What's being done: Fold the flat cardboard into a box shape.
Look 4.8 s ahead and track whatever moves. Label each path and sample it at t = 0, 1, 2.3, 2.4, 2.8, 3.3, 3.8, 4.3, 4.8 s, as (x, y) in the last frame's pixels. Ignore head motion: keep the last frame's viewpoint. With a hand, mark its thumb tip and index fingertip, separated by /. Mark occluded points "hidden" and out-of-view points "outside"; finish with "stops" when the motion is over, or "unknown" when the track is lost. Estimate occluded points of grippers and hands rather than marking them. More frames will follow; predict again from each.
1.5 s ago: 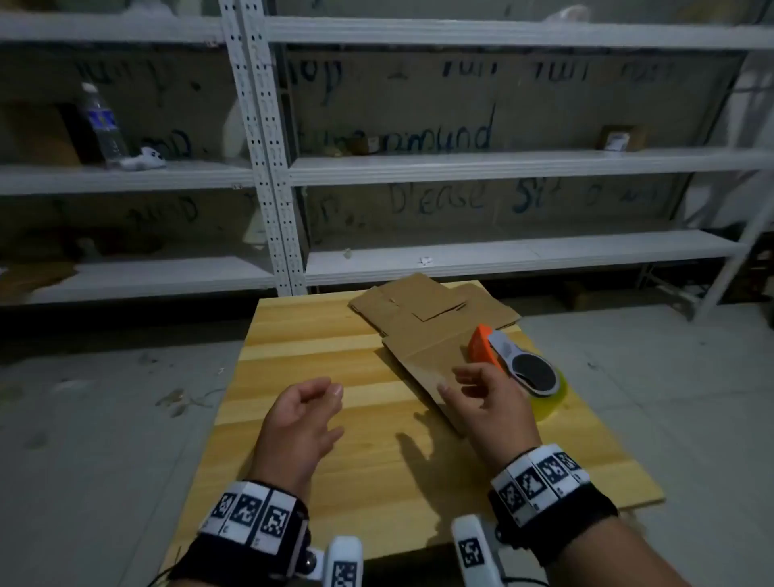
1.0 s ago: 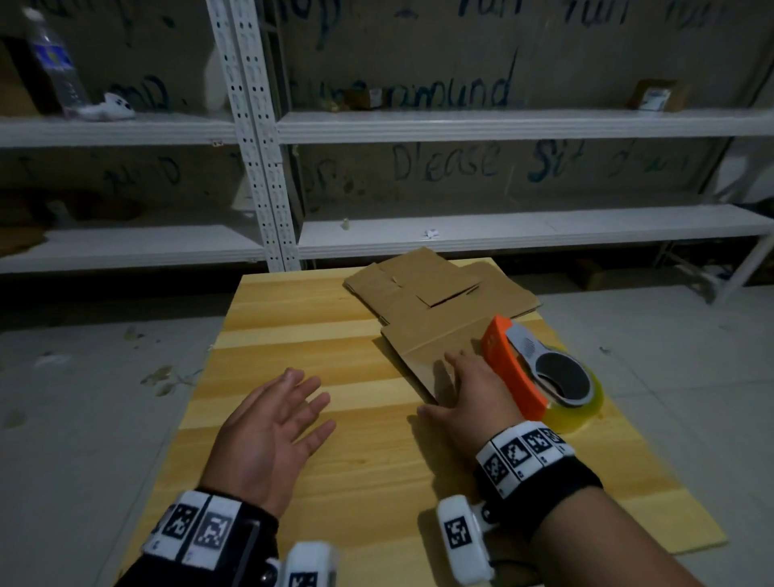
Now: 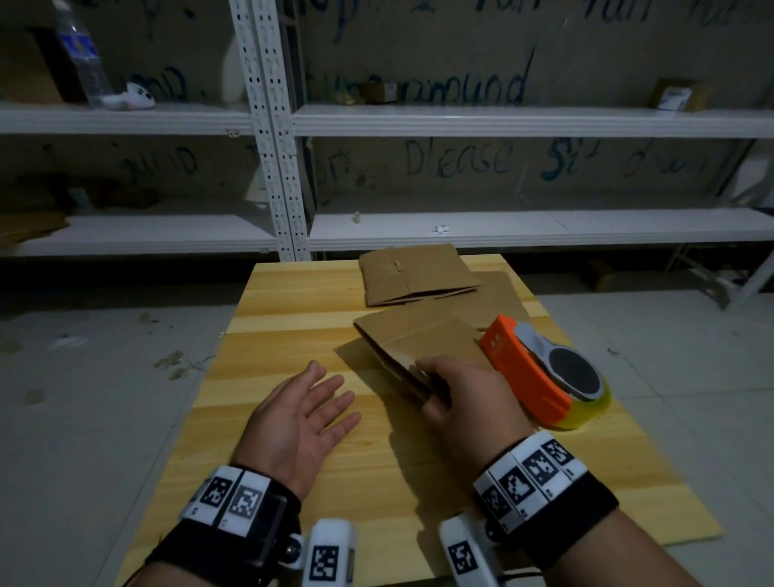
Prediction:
brown cardboard box: (423, 339) (367, 364) (364, 378) (366, 383) (361, 386) (350, 393) (350, 401) (358, 406) (356, 412)
left hand: (318, 367)/(323, 369) (294, 377)/(304, 355) (330, 404)/(281, 318) (327, 404)/(283, 315) (315, 399)/(290, 326) (318, 410)/(289, 327) (285, 367)/(301, 300) (288, 356)/(315, 303) (290, 379)/(343, 348)
right hand: (424, 396)/(410, 349) (421, 345)/(448, 327) (399, 394)/(438, 310) (406, 391)/(439, 307) (416, 382)/(434, 314) (411, 386)/(435, 322) (415, 394)/(426, 329) (415, 407)/(394, 359) (427, 376)/(395, 378)

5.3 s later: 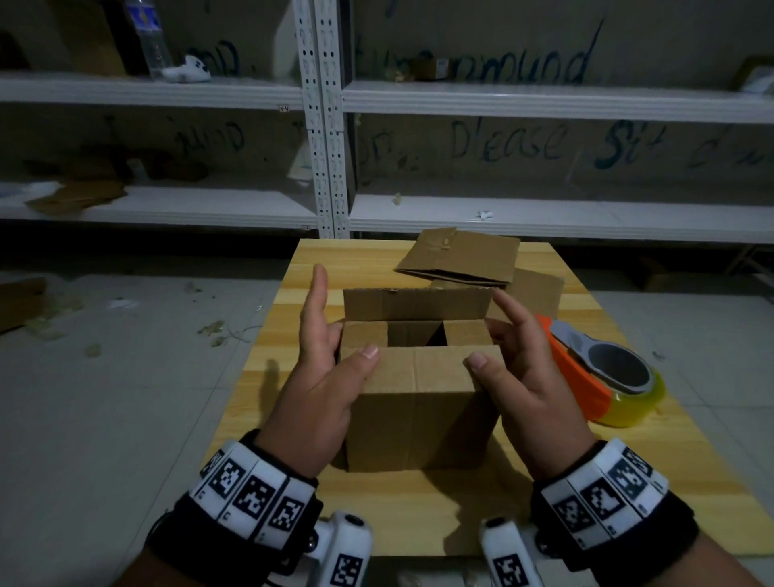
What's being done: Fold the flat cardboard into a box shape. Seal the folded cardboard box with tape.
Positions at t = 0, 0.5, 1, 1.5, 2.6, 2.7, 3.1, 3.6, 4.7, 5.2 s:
brown cardboard box: (418, 385) (418, 391) (421, 391) (421, 392) (416, 393) (416, 393) (403, 393) (403, 400) (411, 406) (412, 411)
orange tape dispenser with roll: (605, 373) (605, 373) (572, 365) (571, 362) (506, 295) (481, 297) (447, 297) (424, 303) (402, 307) (410, 311)
left hand: (372, 349)/(345, 275) (365, 338)/(376, 349) (366, 336)/(375, 342) (365, 338)/(375, 341) (370, 330)/(383, 331) (370, 333)/(378, 336) (338, 295)/(368, 314) (344, 316)/(355, 335) (352, 369)/(353, 356) (407, 414)/(380, 361)
right hand: (471, 360)/(496, 287) (482, 350)/(468, 319) (553, 353)/(577, 338) (565, 381)/(582, 341) (536, 208)/(520, 234) (497, 215)/(494, 244) (456, 216)/(454, 248) (426, 225)/(428, 249) (393, 237)/(398, 256) (393, 239)/(400, 260)

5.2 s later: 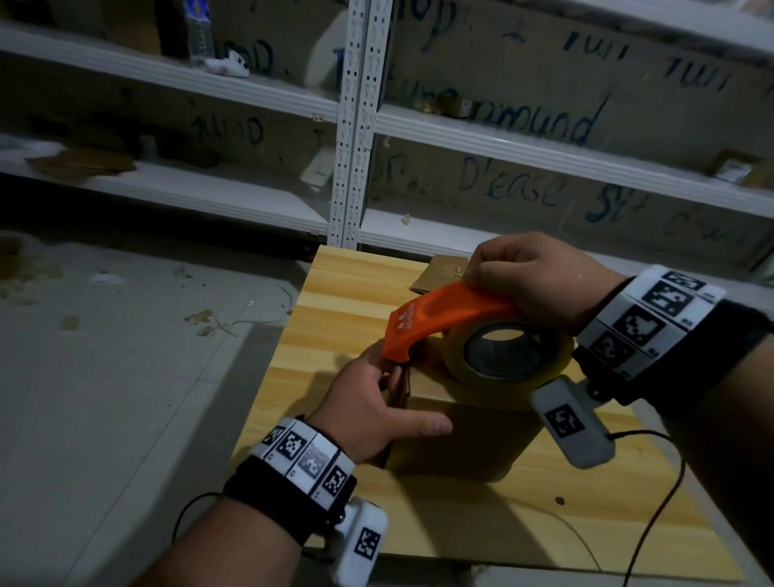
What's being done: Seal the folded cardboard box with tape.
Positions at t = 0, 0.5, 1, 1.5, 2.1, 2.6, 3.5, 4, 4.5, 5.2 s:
brown cardboard box: (457, 424) (461, 408) (461, 407) (464, 408) (461, 408) (459, 404) (453, 405) (455, 403) (447, 396) (403, 319)
orange tape dispenser with roll: (486, 338) (583, 346) (644, 381) (628, 380) (624, 377) (627, 393) (570, 427) stops
left hand: (456, 426)/(426, 375) (434, 427)/(396, 392) (440, 429)/(400, 376) (441, 431)/(435, 360) (443, 430)/(430, 359) (438, 433)/(429, 358) (427, 426)/(424, 358) (434, 425)/(428, 354) (434, 406)/(396, 325) (376, 360)/(341, 291)
right hand: (463, 271)/(465, 290) (572, 291)/(570, 311) (645, 335)/(643, 352) (584, 343)/(600, 347) (590, 346)/(611, 351) (611, 367)/(620, 369) (538, 415)/(543, 329) (567, 364)/(528, 340) (545, 362)/(508, 364) (461, 356)/(470, 329)

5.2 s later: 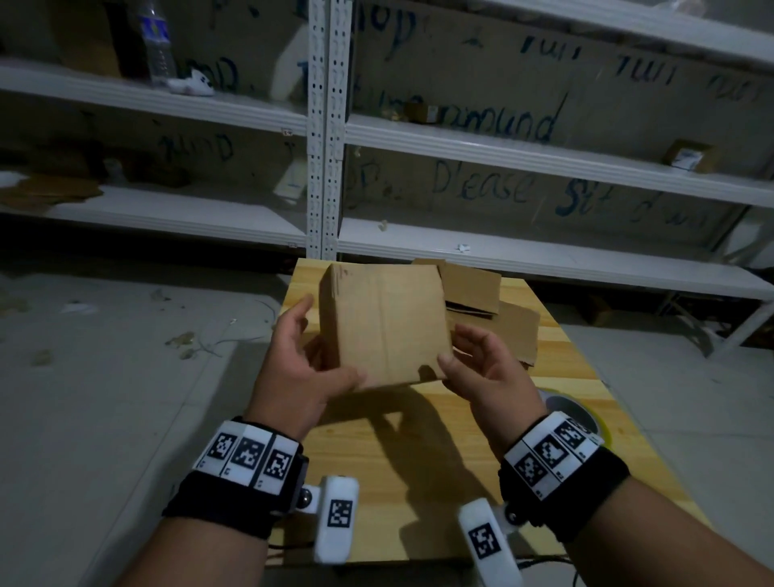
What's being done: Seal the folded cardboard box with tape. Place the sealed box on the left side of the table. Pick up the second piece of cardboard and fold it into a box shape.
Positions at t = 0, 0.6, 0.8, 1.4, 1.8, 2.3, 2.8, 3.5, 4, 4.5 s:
brown cardboard box: (385, 327) (368, 340) (359, 327) (339, 298) stops
brown cardboard box: (468, 286) (468, 286) (468, 286) (468, 286) (468, 286) (442, 279) (446, 281) (453, 259) (469, 259) (452, 350)
left hand: (361, 370)/(322, 304) (371, 389)/(328, 323) (353, 373)/(320, 327) (326, 332)/(296, 311) (308, 351)/(295, 357) (328, 359)/(313, 364) (339, 363)/(325, 368) (362, 361)/(348, 369) (373, 360)/(364, 352) (406, 364)/(340, 306)
right hand: (444, 359)/(451, 331) (374, 368)/(380, 349) (357, 355)/(373, 341) (354, 319)/(368, 311) (435, 258)/(450, 255) (461, 312)/(471, 297) (483, 300)/(487, 304) (510, 272)/(500, 267) (556, 256)/(549, 269) (571, 342)/(550, 341)

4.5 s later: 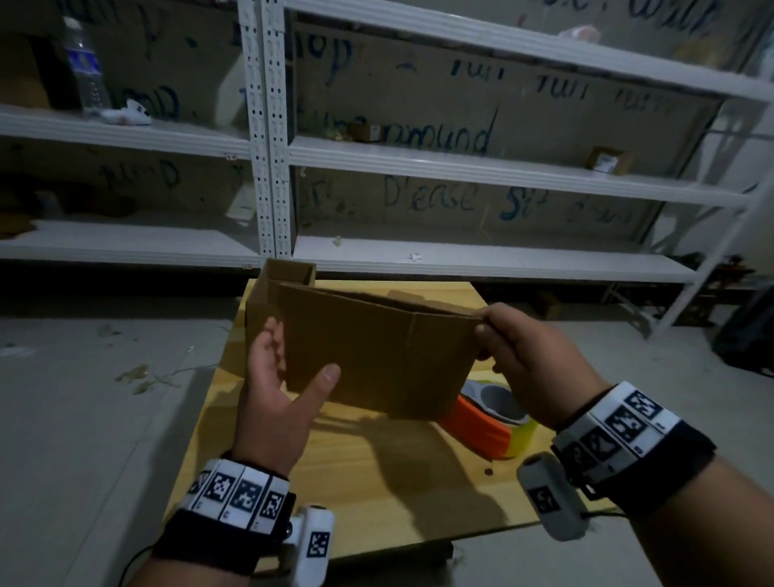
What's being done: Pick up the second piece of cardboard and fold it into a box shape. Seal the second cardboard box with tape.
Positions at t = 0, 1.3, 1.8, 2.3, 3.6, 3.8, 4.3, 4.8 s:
brown cardboard box: (377, 351) (383, 373) (384, 378) (382, 387) (370, 400) (360, 402) stops
orange tape dispenser with roll: (490, 418) (490, 418) (490, 418) (490, 418) (436, 306) (413, 321) (408, 324) (400, 327)
left hand: (336, 368)/(275, 320) (358, 385)/(323, 342) (332, 357)/(336, 337) (340, 361)/(340, 346) (336, 360)/(341, 351) (331, 353)/(335, 345) (295, 296)/(309, 297) (302, 332)/(288, 317)
right hand: (479, 332)/(464, 334) (432, 375)/(444, 327) (429, 370)/(409, 350) (426, 368)/(419, 344) (428, 257)/(428, 271) (392, 273)/(401, 288) (384, 276)/(396, 289) (380, 280)/(385, 295)

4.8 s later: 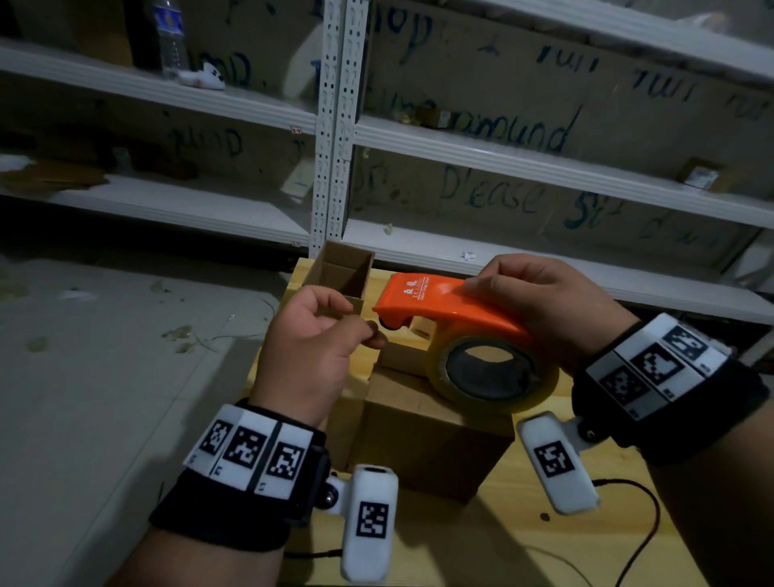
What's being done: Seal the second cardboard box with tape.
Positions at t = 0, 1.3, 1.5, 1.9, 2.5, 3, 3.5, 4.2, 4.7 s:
brown cardboard box: (426, 430) (418, 436) (417, 438) (417, 439) (416, 440) (436, 436) (437, 422) (446, 422) (444, 425)
orange tape dispenser with roll: (474, 340) (424, 343) (423, 343) (422, 342) (423, 343) (461, 349) (553, 358) (579, 378) (592, 396)
left hand: (365, 330)/(353, 311) (363, 375)/(369, 359) (364, 372)/(368, 361) (370, 367)/(371, 368) (381, 393)/(372, 376) (402, 425)/(383, 378) (397, 424)/(382, 371) (416, 407)/(402, 331) (437, 433)/(429, 373)
right hand: (463, 285)/(466, 302) (410, 274)/(420, 300) (409, 275)/(419, 301) (412, 270)/(418, 296) (415, 270)/(418, 296) (445, 280)/(446, 303) (540, 304)/(540, 316) (592, 336)/(577, 346) (608, 354)/(597, 366)

